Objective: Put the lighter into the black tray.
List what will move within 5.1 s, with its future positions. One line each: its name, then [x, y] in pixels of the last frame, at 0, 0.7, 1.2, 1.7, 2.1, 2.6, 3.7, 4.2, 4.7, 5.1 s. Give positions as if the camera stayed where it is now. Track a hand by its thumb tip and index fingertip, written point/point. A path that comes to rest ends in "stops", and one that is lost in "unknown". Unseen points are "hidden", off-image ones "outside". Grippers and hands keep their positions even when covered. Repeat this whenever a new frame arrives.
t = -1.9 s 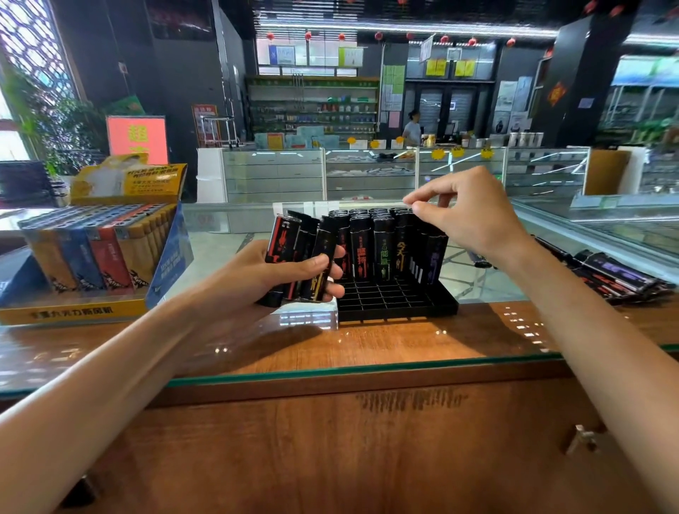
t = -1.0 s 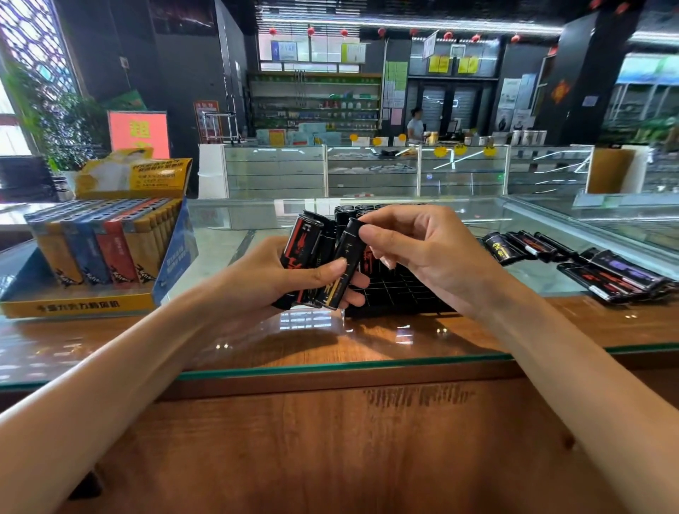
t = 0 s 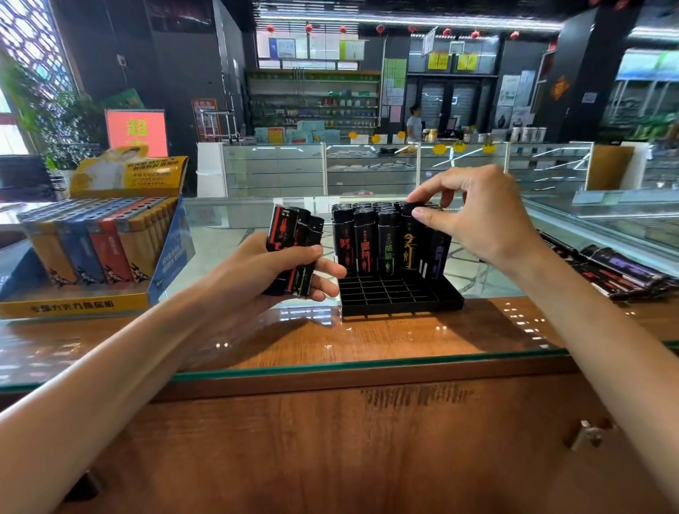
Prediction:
black lighter with gold lettering: [412, 238] [408, 247] [407, 249] [406, 252] [405, 256] [405, 256] [405, 256] [405, 256] [405, 256] hidden
black lighter with green lettering: [307, 259] [315, 255] [320, 256] [331, 259] [375, 233] [379, 219] [388, 249] stops
black lighter with red lettering: [279, 248] [279, 250] [282, 250] [285, 253] [268, 247] [280, 252] [288, 255] [305, 258] [321, 267] [325, 280]
black lighter with red lettering: [294, 253] [298, 249] [302, 248] [309, 253] [288, 249] [295, 250] [306, 252] [325, 248] [298, 281] [307, 269]
left hand: [322, 250]/[325, 256] [327, 254]/[334, 253] [332, 263]/[343, 249] [334, 256]/[360, 253] [311, 238]/[324, 255] [304, 235]/[323, 249] [313, 239]/[334, 246] [323, 241]/[351, 247] [330, 260]/[349, 263] [343, 281]/[351, 277]
right hand: [412, 211]/[409, 199] [413, 217]/[409, 208] [336, 242]/[334, 239] [349, 241]/[329, 212] [382, 208]/[382, 191] [390, 195]/[392, 181] [384, 226]/[386, 209] [386, 235]/[397, 212] [393, 223]/[390, 214] [335, 257]/[338, 241]

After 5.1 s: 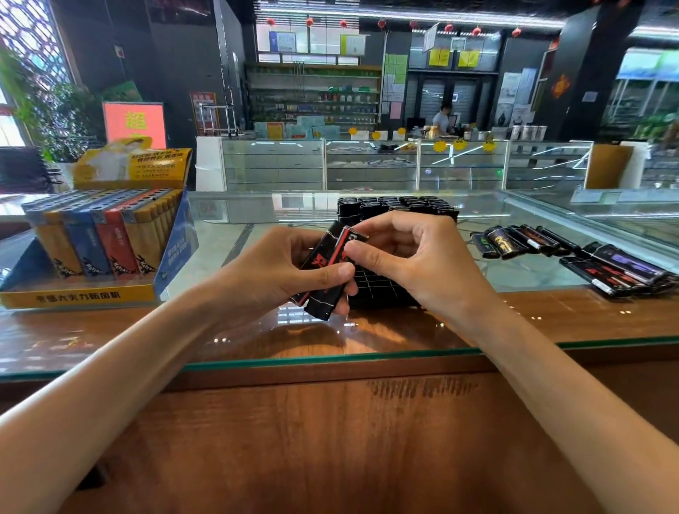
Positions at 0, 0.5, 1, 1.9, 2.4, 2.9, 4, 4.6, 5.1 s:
black lighter with red lettering: [334, 273] [353, 259] [365, 276] [421, 251] [395, 238] [357, 230] [355, 241] stops
black lighter with red lettering: [316, 262] [317, 266] [313, 259] [304, 249] [302, 249] [299, 249] [320, 244] stops
left hand: [353, 275]/[360, 271] [337, 247]/[360, 260] [335, 241]/[352, 254] [324, 227]/[339, 241] [321, 228]/[336, 243] [317, 225]/[332, 241] [322, 223]/[357, 227] [321, 227]/[354, 231] [321, 230]/[352, 235]
right hand: [345, 250]/[346, 234] [377, 240]/[381, 231] [356, 279]/[364, 262] [423, 236]/[419, 227] [393, 222]/[392, 206] [345, 198]/[349, 188] [351, 209]/[350, 188] [349, 214]/[348, 194] [356, 212]/[337, 177]

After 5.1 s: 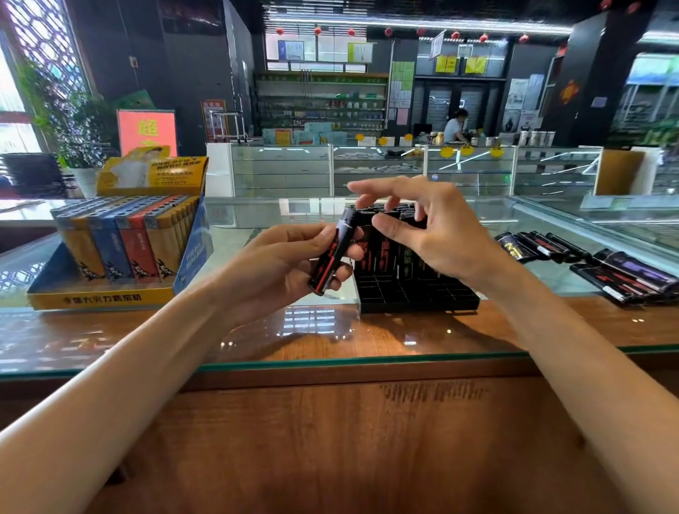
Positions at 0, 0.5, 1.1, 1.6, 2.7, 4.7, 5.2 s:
black lighter with red lettering: [334, 251] [364, 238] [378, 244] [384, 250] [389, 246] stops
black lighter with green lettering: hidden hidden hidden hidden hidden [523, 225] [552, 232]
left hand: [335, 235]/[365, 240] [350, 247]/[371, 265] [355, 348]/[362, 313] [356, 354]/[352, 328] [576, 237]/[546, 254] [517, 244]/[519, 245] [577, 257]/[542, 244]
right hand: [369, 218]/[350, 184] [378, 210]/[371, 203] [362, 215]/[365, 201] [361, 224]/[360, 204] outside outside outside

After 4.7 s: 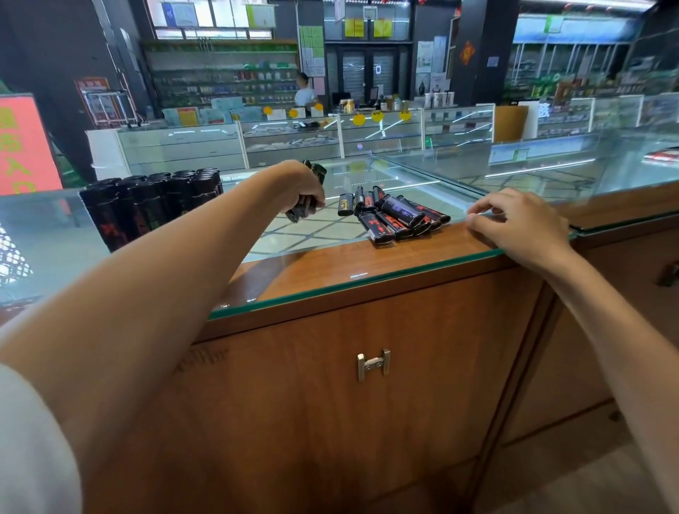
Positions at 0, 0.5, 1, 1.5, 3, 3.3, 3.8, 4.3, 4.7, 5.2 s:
black lighter with green lettering: [315, 180] [331, 184] [245, 218] [79, 239] [93, 231] [90, 231] outside stops
black lighter with red lettering: hidden [321, 196] [244, 229] [113, 253] [60, 252] [65, 251] [54, 254] [79, 217] [96, 195] [111, 222]
black lighter with green lettering: hidden [311, 185] [228, 205] [97, 235] [39, 254] [41, 253] [27, 258] [15, 259] [30, 258] [38, 255]
black lighter with gold lettering: hidden [307, 193] [221, 225] [76, 238] [3, 260] [4, 261] outside outside outside outside
left hand: [319, 200]/[319, 201] [354, 205]/[336, 197] [284, 234]/[274, 239] [152, 243]/[155, 236] [48, 232]/[104, 231] [48, 233]/[100, 232] [41, 236]/[80, 232] [14, 213]/[47, 228] [29, 241]/[53, 248] [34, 235]/[53, 237]
right hand: [466, 212]/[468, 212] [467, 214]/[469, 214] [378, 189]/[372, 182] [147, 206]/[143, 204] [137, 203]/[153, 184] [136, 201]/[153, 193] [46, 195]/[63, 204] [87, 180]/[93, 178] [91, 157]/[103, 146] [104, 185]/[101, 169]

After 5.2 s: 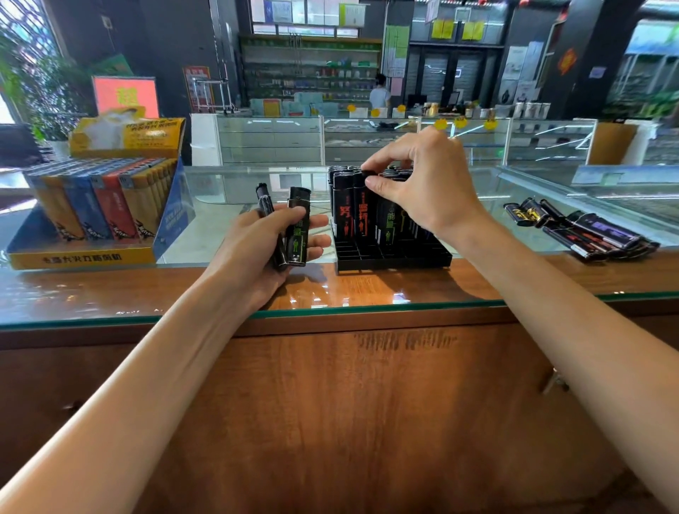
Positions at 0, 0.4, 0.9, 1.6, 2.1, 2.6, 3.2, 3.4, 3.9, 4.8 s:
black lighter with green lettering: [297, 227] [314, 221] [328, 222] [407, 203] [394, 212] stops
black lighter with gold lettering: [271, 225] [282, 228] [290, 230] [287, 229] [303, 228] [328, 223] [402, 226] [451, 187] [414, 211] [408, 213]
left hand: [303, 209]/[312, 213] [324, 208]/[331, 204] [334, 209]/[339, 200] [333, 197]/[325, 221] [307, 196]/[339, 208] [332, 202]/[359, 205] [418, 208]/[439, 219] [418, 255]/[423, 249] [412, 309]/[415, 278] [410, 305]/[402, 282]
right hand: [364, 174]/[361, 159] [366, 175]/[364, 164] [348, 165]/[349, 172] [420, 180]/[421, 174] [402, 190]/[405, 184] [401, 186]/[410, 172] [428, 194]/[422, 184] [473, 156]/[469, 142] [412, 179]/[417, 166] [408, 183]/[411, 167]

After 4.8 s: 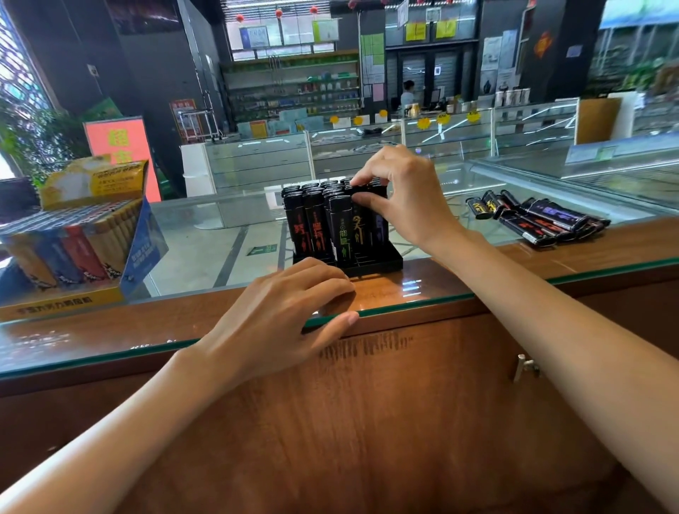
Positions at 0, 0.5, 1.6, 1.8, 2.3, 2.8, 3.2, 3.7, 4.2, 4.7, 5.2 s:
black lighter with red lettering: hidden hidden [526, 237] [516, 233] [524, 222] [466, 220] [360, 246] [308, 248] [352, 204] [290, 224] [298, 231]
bunch of black lighters: [540, 223] [540, 223] [520, 227] [522, 212] [514, 196] [444, 213] [319, 239] [253, 251] [254, 255] [242, 254] [245, 254]
left hand: [357, 312]/[353, 290] [448, 266]/[444, 255] [547, 229]/[529, 229] [545, 219]/[524, 210] [545, 214]/[524, 195] [483, 200]/[471, 210] [370, 225]/[378, 228] [287, 234]/[293, 252] [273, 235]/[287, 247] [260, 230]/[274, 237] [262, 234]/[277, 238]
right hand: [353, 195]/[355, 179] [539, 161]/[531, 161] [632, 215]/[627, 216] [634, 215]/[626, 218] [634, 217]/[624, 219] [647, 204]/[632, 191] [361, 204]/[357, 218] [307, 222]/[307, 216] [354, 178]/[354, 171] [281, 200]/[279, 188] [292, 207]/[291, 197]

